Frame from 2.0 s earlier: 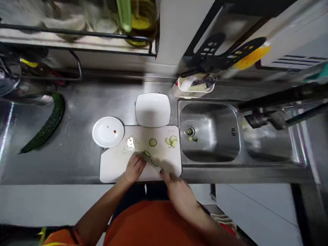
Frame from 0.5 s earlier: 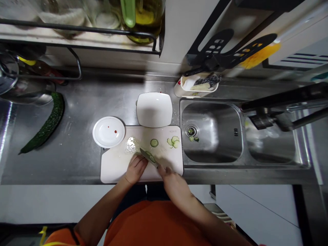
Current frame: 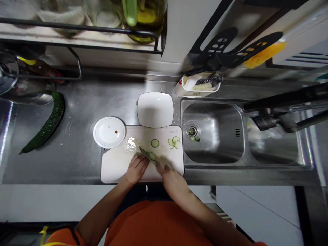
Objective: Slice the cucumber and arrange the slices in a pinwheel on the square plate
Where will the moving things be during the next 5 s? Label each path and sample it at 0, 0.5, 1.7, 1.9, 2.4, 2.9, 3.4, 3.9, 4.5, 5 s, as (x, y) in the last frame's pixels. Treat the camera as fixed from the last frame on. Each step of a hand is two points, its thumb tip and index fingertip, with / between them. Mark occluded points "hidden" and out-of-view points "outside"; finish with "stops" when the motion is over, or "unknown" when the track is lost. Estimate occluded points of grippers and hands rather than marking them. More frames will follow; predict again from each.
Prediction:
kitchen knife with black handle: (151, 159) (149, 155) (156, 167) (155, 170) (154, 169) (153, 168) (152, 167) (151, 166) (150, 165) (148, 162)
right hand: (168, 172)/(158, 163) (164, 168)/(156, 163) (177, 185)/(163, 172) (175, 186)/(162, 173) (173, 185)/(161, 174) (173, 184)/(161, 174) (171, 182)/(159, 173) (169, 181)/(159, 174) (167, 178)/(159, 174) (164, 175)/(157, 172)

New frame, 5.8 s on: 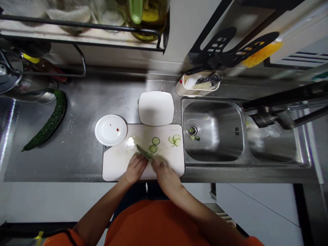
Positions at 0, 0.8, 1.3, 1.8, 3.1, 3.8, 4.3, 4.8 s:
kitchen knife with black handle: (148, 156) (152, 156) (155, 167) (155, 166) (152, 163) (155, 165) stops
right hand: (161, 167)/(155, 164) (167, 170)/(159, 166) (173, 183)/(163, 175) (174, 183)/(163, 175) (169, 176)/(159, 168) (173, 180)/(162, 172) stops

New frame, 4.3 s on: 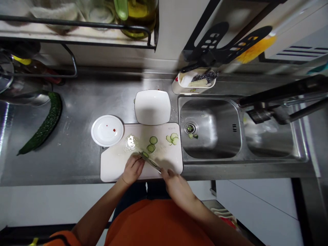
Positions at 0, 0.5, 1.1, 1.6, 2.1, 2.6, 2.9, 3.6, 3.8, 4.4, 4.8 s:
kitchen knife with black handle: (154, 165) (154, 165) (152, 163) (150, 162) (149, 160) (148, 158) (146, 157) (145, 154) (145, 153) (145, 155) (149, 153)
right hand: (173, 179)/(162, 172) (171, 179)/(160, 171) (168, 176)/(159, 171) (167, 175)/(158, 169) (166, 173)/(156, 167) (164, 171)/(155, 168) (162, 169)/(155, 167) (159, 166)/(153, 164) (158, 165)/(153, 164) (159, 167)/(154, 159) (163, 164)/(159, 154)

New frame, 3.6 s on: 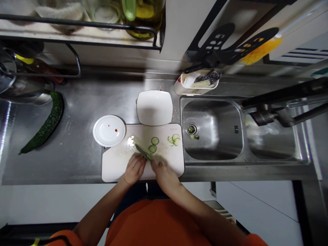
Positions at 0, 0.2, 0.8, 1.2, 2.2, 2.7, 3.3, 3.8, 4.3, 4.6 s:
kitchen knife with black handle: (147, 154) (146, 154) (146, 156) (151, 154) (159, 161) (156, 164) (156, 168) (155, 168) stops
left hand: (144, 163)/(148, 160) (144, 163)/(148, 160) (144, 163)/(147, 159) (141, 164)/(143, 159) (144, 157)/(145, 149) (145, 164)/(147, 158) (145, 164)/(146, 162) stops
right hand: (160, 167)/(155, 165) (159, 166)/(154, 165) (161, 167)/(155, 159) (164, 165)/(161, 154) (170, 173)/(166, 164) (167, 177)/(162, 171) (173, 185)/(163, 173) (175, 184)/(163, 173) (174, 181)/(163, 175) (173, 180)/(162, 175)

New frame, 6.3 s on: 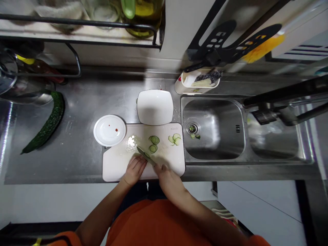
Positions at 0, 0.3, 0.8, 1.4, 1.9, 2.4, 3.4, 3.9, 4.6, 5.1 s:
kitchen knife with black handle: (149, 159) (148, 157) (150, 154) (156, 167) (156, 167) (155, 166) (151, 162) (149, 159) (150, 156) (154, 165)
right hand: (164, 171)/(158, 169) (162, 168)/(156, 168) (163, 169)/(158, 167) (175, 184)/(165, 178) (175, 184)/(164, 178) (173, 180)/(164, 176) (167, 174)/(160, 172) (163, 170)/(158, 169) (164, 169)/(159, 167) (171, 180)/(163, 175)

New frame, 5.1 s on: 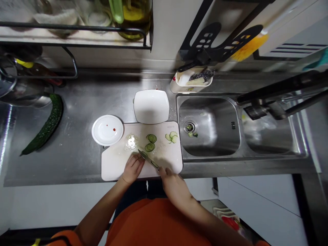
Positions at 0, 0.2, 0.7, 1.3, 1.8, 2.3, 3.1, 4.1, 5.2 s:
kitchen knife with black handle: (152, 163) (153, 164) (154, 165) (153, 164) (151, 162) (149, 161) (146, 156) (149, 154) (153, 151)
short cucumber piece: (141, 156) (141, 157) (142, 157) (141, 156) (141, 156) (141, 155) (141, 155) (116, 156) (104, 159)
left hand: (143, 162)/(145, 160) (142, 162)/(144, 161) (142, 162)/(145, 161) (143, 162)/(145, 161) (142, 162)/(145, 161) (142, 162)/(145, 161) (143, 163)/(146, 160) (120, 157)/(112, 152) (153, 171)/(157, 163)
right hand: (168, 176)/(161, 172) (170, 178)/(161, 171) (171, 179)/(162, 174) (169, 175)/(161, 172) (167, 174)/(160, 172) (165, 172)/(159, 171) (160, 166)/(156, 166) (160, 164)/(158, 155) (163, 161)/(160, 157)

